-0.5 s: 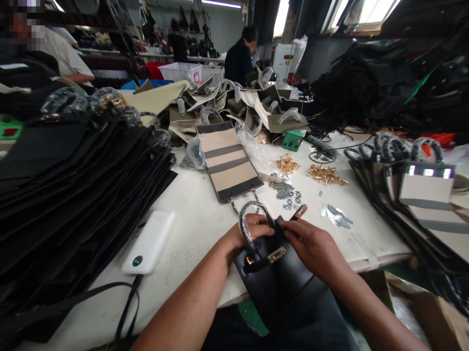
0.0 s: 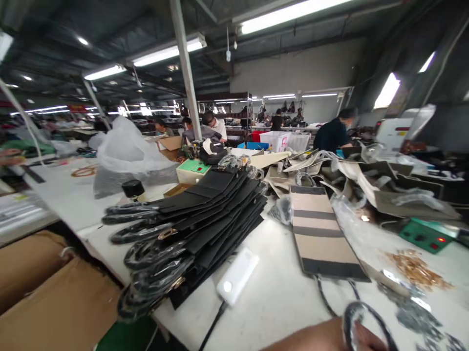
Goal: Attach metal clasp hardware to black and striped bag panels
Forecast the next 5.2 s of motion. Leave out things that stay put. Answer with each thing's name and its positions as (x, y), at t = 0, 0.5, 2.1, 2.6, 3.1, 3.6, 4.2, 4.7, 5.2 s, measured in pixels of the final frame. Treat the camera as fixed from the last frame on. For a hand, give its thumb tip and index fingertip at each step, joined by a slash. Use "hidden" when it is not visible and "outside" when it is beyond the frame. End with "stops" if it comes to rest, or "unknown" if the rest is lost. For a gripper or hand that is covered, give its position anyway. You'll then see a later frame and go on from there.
black bag panel with striped lining: (368, 331) outside hidden outside stops
small gold clasp: hidden hidden hidden outside (388, 305) (394, 317) (396, 319) (398, 315) (398, 319)

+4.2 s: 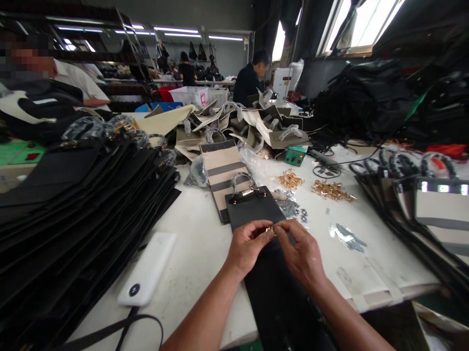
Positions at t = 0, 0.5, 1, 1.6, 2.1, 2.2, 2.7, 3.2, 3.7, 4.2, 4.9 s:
black bag panel with striped lining: (277, 288) (277, 288) (277, 288) (277, 288) (256, 262) (255, 260) (260, 272) (272, 277) (272, 274) stops
small gold clasp: (270, 229) (271, 226) (270, 229) (266, 223) (246, 201) (243, 198) (228, 228) (265, 201) (262, 203) (260, 203) (263, 205)
left hand: (276, 233)/(272, 225) (275, 231)/(270, 222) (275, 233)/(271, 225) (266, 228)/(264, 221) (234, 215)/(225, 201) (237, 216)/(225, 201) (236, 207)/(237, 205) (232, 205)/(252, 206) (232, 206)/(253, 208) stops
right hand: (278, 228)/(274, 233) (279, 233)/(277, 232) (278, 234)/(275, 235) (268, 230)/(265, 225) unknown

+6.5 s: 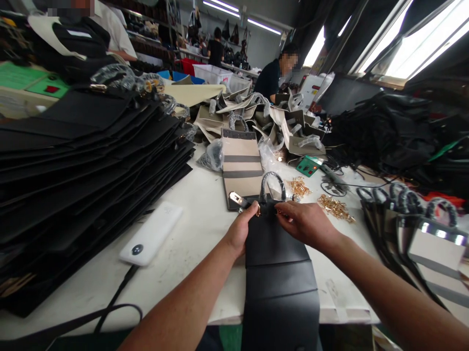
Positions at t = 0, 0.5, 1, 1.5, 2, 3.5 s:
left hand: (259, 203)/(274, 207) (259, 203)/(276, 207) (259, 205)/(277, 211) (261, 206)/(278, 213) (260, 204)/(277, 212) (248, 203)/(284, 210)
right hand: (281, 214)/(278, 214) (281, 214)/(280, 212) (280, 218)/(279, 219) (281, 216)/(277, 217) (280, 213)/(278, 212) (259, 255)/(268, 223)

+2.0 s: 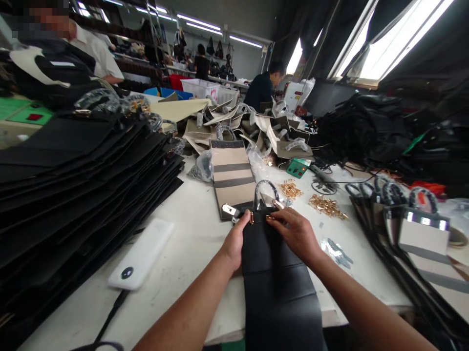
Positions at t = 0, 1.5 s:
left hand: (251, 212)/(268, 217) (236, 213)/(272, 216)
right hand: (271, 219)/(269, 218) (253, 264)/(259, 230)

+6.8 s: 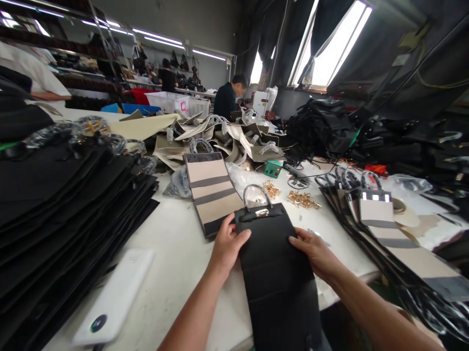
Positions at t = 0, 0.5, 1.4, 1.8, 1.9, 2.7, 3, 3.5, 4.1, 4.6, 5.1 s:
black bag panel with striped lining: (277, 278) (271, 270) (270, 261) (271, 274) (271, 278) (267, 289) (268, 290) (269, 292) (270, 295) (268, 278) (266, 257)
small gold clasp: hidden hidden hidden (271, 204) (260, 215) (244, 228) (242, 229) (242, 230) (243, 228) (238, 224) (236, 227)
left hand: (246, 228)/(235, 212) (243, 228)/(237, 225) (234, 217)/(240, 218) unknown
right hand: (291, 239)/(283, 233) (275, 201)/(273, 196) (275, 200)/(278, 202) (272, 200)/(270, 206) (260, 213)/(260, 215) (244, 231)/(245, 232) (243, 233)/(244, 233) (243, 234)/(240, 231) (245, 231)/(243, 225) (243, 229)/(239, 218) (281, 194)/(278, 188)

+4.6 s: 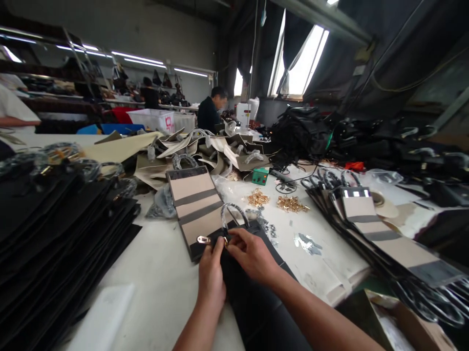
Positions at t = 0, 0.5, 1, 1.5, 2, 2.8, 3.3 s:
black bag panel with striped lining: (260, 297) (258, 273) (258, 269) (259, 270) (258, 267) (259, 282) (248, 317)
small gold clasp: (225, 241) (224, 244) (226, 245) (227, 244) (226, 243) (222, 253) (200, 294)
small gold clasp: hidden hidden hidden hidden hidden (264, 212) (271, 233)
left hand: (221, 238)/(225, 240) (222, 237)/(223, 236) (223, 237)/(223, 233) (223, 238)/(225, 236) (221, 237)/(226, 234) (199, 234)/(226, 230) (210, 235)/(232, 235)
right hand: (230, 246)/(226, 234) (270, 201)/(267, 196) (266, 202)/(266, 200) (272, 209)/(273, 209) (268, 204)/(268, 206) (265, 214)/(263, 211) (275, 235)/(271, 229)

